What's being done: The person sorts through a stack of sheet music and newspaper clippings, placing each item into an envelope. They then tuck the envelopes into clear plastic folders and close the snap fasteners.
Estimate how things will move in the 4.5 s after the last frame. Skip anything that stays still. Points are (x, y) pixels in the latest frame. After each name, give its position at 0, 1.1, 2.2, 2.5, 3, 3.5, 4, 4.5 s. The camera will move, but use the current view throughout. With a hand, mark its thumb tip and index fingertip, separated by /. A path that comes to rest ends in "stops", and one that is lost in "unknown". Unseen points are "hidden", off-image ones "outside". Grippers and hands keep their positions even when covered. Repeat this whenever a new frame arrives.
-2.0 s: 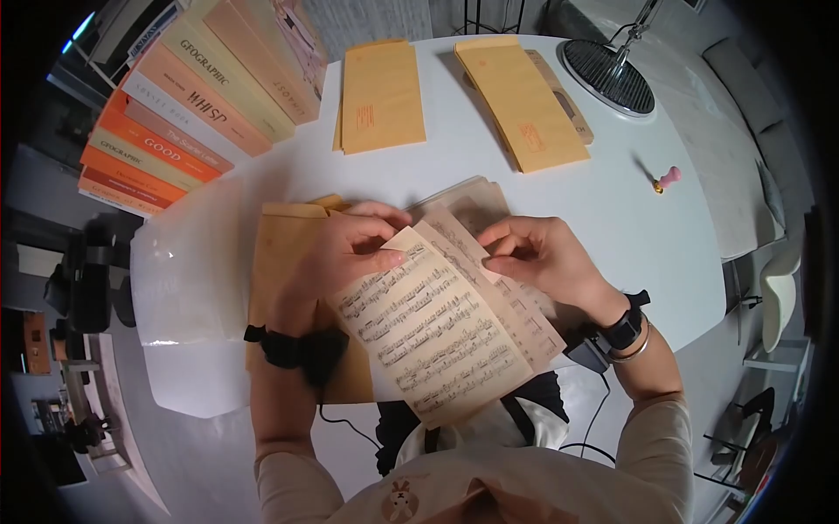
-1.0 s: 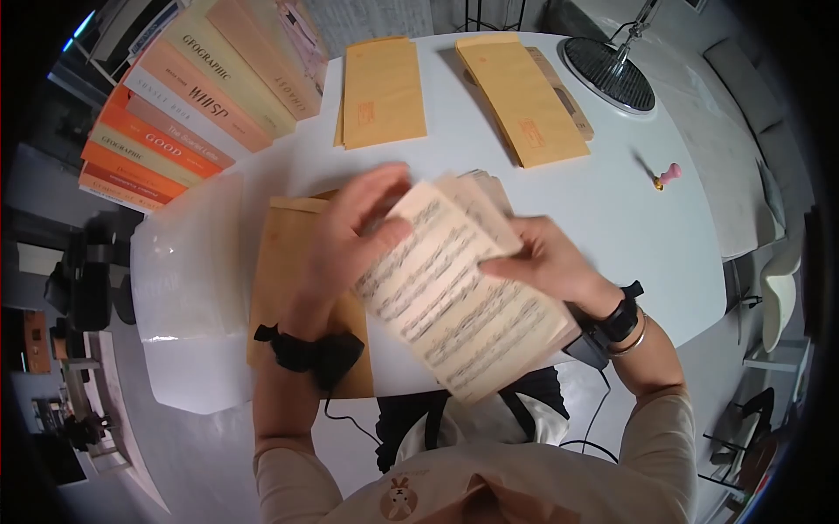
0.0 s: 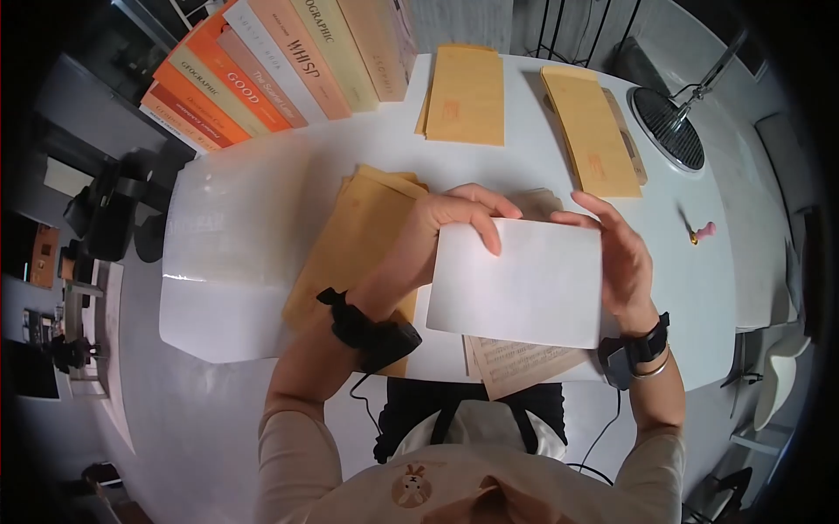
bunch of sheet music pages: (516, 283) (574, 186) (579, 232) (585, 237) hidden hidden hidden hidden
yellow paper envelope: (351, 245) (411, 228) (486, 234) (527, 239) (546, 244) (516, 270) (504, 278) (532, 242)
left hand: (490, 242)/(498, 252) (423, 266)/(406, 169) (494, 278)/(523, 190) (531, 291)/(559, 191) (553, 240)/(553, 149) (519, 193)/(531, 184) (515, 190)/(510, 190) (507, 209)/(505, 178)
right hand: (609, 225)/(570, 202) (604, 221)/(594, 218) (597, 222)/(592, 206) (594, 229)/(594, 219) (588, 227)/(598, 176) (572, 210)/(558, 204) (536, 209)/(541, 215) (592, 188)/(588, 205)

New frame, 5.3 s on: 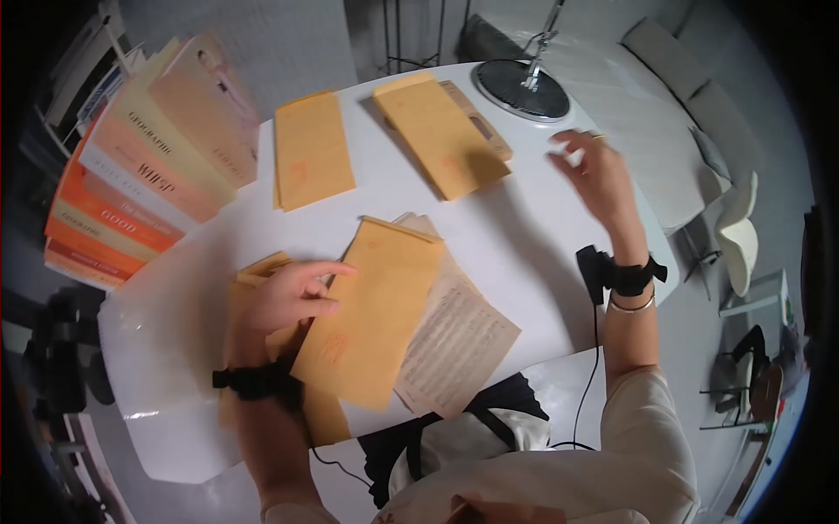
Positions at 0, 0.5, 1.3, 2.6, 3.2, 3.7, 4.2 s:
yellow paper envelope: (371, 312) (373, 312) (358, 283) (312, 148) stops
pink-handled seal stamp: (559, 165) (531, 160) (534, 160) (586, 173) stops
bunch of illustrated sheet music pages: (452, 330) (452, 330) (452, 330) (424, 314) (418, 314) (414, 313) (407, 318)
left hand: (335, 308)/(353, 276) (339, 309)/(356, 275) (313, 283)/(331, 247) (364, 301)/(334, 259) (360, 294)/(346, 255) (356, 284)/(343, 263) (356, 293)/(344, 268)
right hand: (555, 159)/(560, 140) (541, 157)/(538, 156) (535, 160)/(524, 140) (438, 261)/(438, 244) (436, 264)/(428, 241) (438, 254)/(429, 230) (431, 265)/(419, 234)

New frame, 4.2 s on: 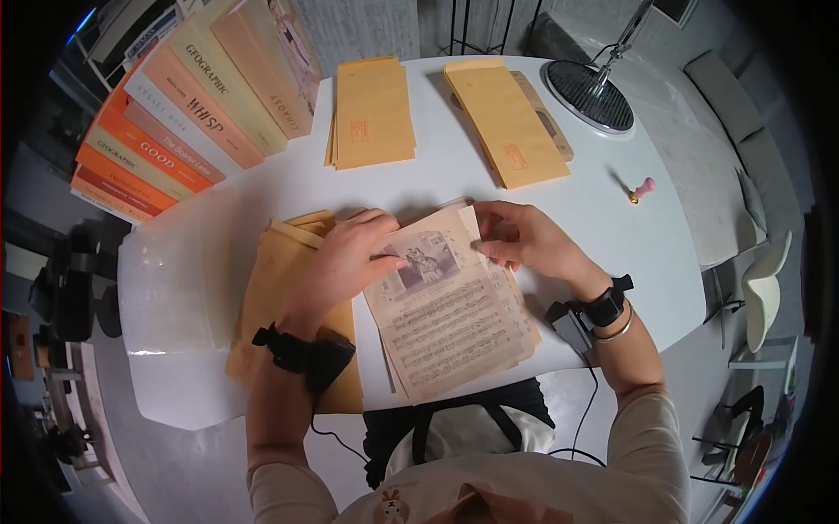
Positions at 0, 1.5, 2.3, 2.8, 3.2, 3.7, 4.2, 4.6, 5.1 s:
bunch of illustrated sheet music pages: (443, 299) (441, 301) (436, 248) (443, 253) (450, 251) (442, 233) (444, 262) (450, 226) (455, 217)
yellow paper envelope: (270, 291) (270, 291) (270, 291) (270, 291) (270, 291) (270, 291) (270, 291) (270, 291) (305, 277)
left hand: (399, 264)/(392, 235) (394, 264)/(391, 237) (352, 209)/(364, 188) (369, 210)/(379, 192) (383, 199)/(391, 177) (413, 225)/(425, 212) (397, 233)/(407, 234) (316, 284)/(275, 210) (333, 304)/(290, 223)
right hand: (481, 249)/(472, 215) (480, 255)/(478, 248) (516, 186)/(501, 184) (512, 186)/(490, 191) (478, 228)/(468, 205) (480, 234)/(470, 210) (485, 227)/(463, 213) (489, 216)/(480, 203) (502, 202)/(488, 192)

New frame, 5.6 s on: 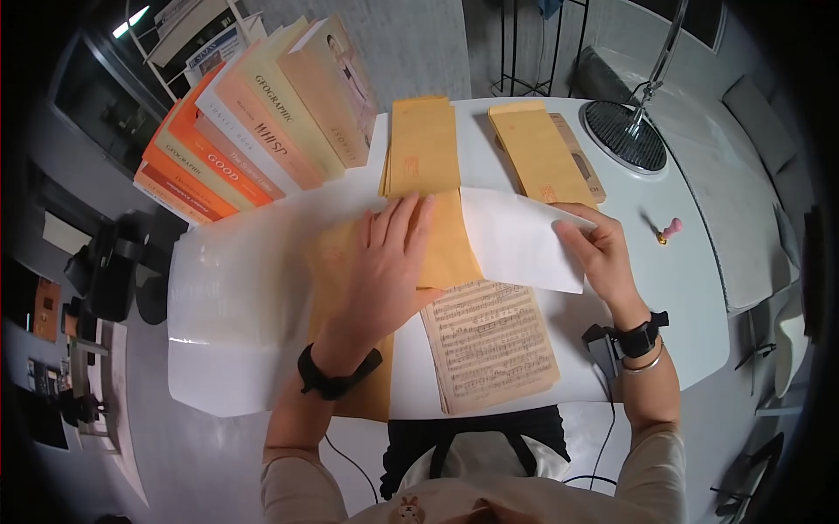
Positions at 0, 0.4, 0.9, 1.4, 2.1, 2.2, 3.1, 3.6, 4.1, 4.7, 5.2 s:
pink-handled seal stamp: (670, 231) (670, 231) (670, 231) (670, 231) (670, 231) (670, 231) (670, 231) (445, 208) (636, 192) (667, 234) (667, 234)
bunch of illustrated sheet music pages: (519, 238) (532, 250) (513, 265) hidden hidden hidden hidden hidden hidden hidden hidden
yellow paper envelope: (400, 255) (400, 253) (445, 271) (436, 297) (450, 341) (459, 347) (445, 273) (451, 279) (447, 280) (412, 169) (424, 150)
left hand: (437, 288)/(432, 200) (440, 295)/(441, 207) (470, 314)/(471, 224) (461, 274)/(450, 226) (468, 262)/(471, 263) (475, 272)/(478, 273) (410, 252)/(416, 239) (420, 267)/(429, 256) (418, 266)/(429, 255) (386, 145)/(392, 137) (387, 210)/(373, 170)
right hand: (558, 229)/(548, 211) (561, 234)/(551, 225) (521, 255)/(519, 244) (509, 261)/(503, 219) (497, 265)/(491, 263) (490, 280)/(493, 281) (660, 217)/(673, 202) (457, 207)/(452, 203) (641, 186)/(632, 179) (683, 218)/(695, 203) (681, 215)/(689, 201)

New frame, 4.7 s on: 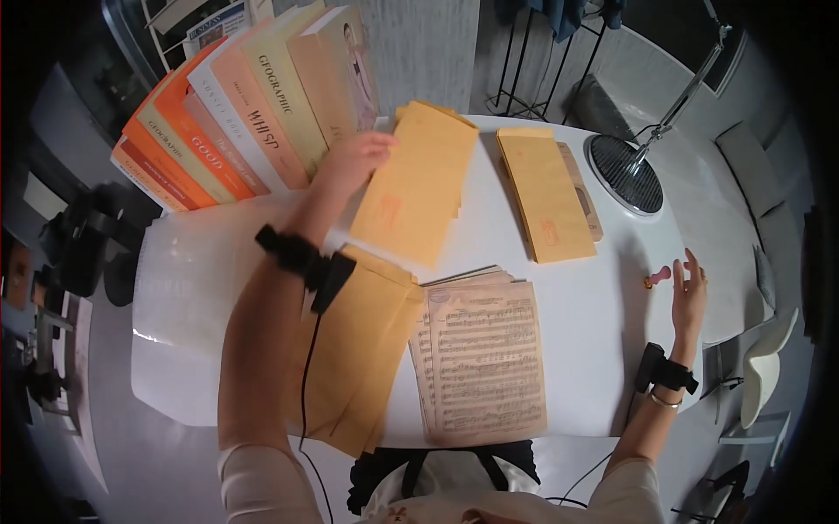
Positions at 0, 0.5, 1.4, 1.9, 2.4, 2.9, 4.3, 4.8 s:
yellow paper envelope: (414, 183) (427, 159) stops
yellow paper envelope: (357, 343) (357, 343) (354, 359) (376, 359) (357, 347) (328, 313) (340, 307) (320, 299)
left hand: (390, 154)/(396, 145) (382, 225)/(371, 178) (362, 366)/(317, 288) (391, 376)/(330, 297) (360, 369)/(318, 294) (344, 338)/(299, 255) (309, 273)/(311, 252) (396, 284)/(394, 248)
right hand: (675, 264)/(688, 250) (675, 262)/(684, 249) (672, 267)/(679, 248) (600, 340)/(605, 324) (538, 332)/(530, 308) (406, 290)/(408, 257) (501, 313)/(504, 281) (506, 305)/(512, 281)

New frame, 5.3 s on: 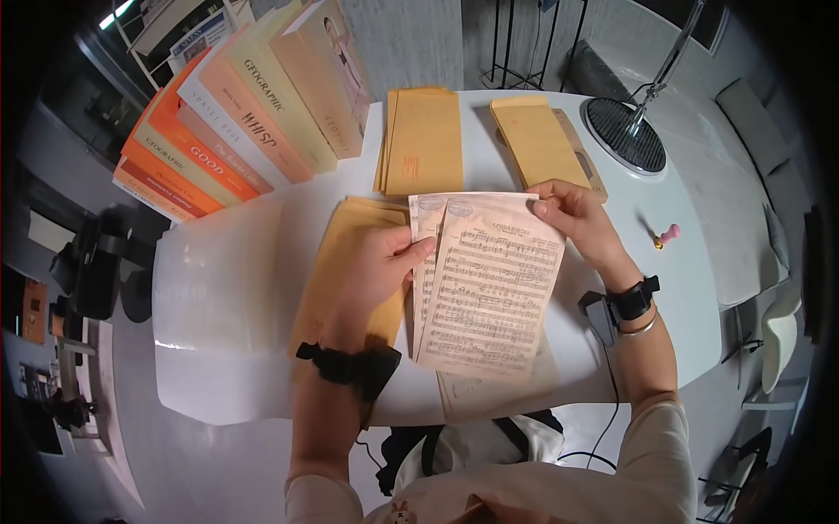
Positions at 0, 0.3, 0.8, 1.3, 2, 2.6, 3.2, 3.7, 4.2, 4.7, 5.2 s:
bunch of sheet music pages: (486, 282) (475, 277) (481, 252) (494, 248) (491, 265) (493, 257) (469, 250) (468, 215) (478, 244) (477, 222) (493, 281)
left hand: (434, 245)/(437, 248) (419, 225)/(420, 212) (413, 221)/(411, 207) (391, 206)/(411, 206) (431, 230)/(438, 220) (452, 238)/(461, 224) (434, 222)/(443, 212) (430, 227)/(441, 218) (435, 231)/(435, 218) (427, 225)/(435, 213) (443, 284)/(452, 277)
right hand: (533, 207)/(531, 210) (528, 231)/(514, 222) (540, 198)/(528, 201) (552, 182)/(533, 184) (537, 187)/(525, 193) (536, 184)/(530, 176) (513, 212)/(497, 201) (528, 209)/(509, 206) (520, 220)/(506, 202) (520, 212)/(500, 204) (539, 255)/(530, 239)

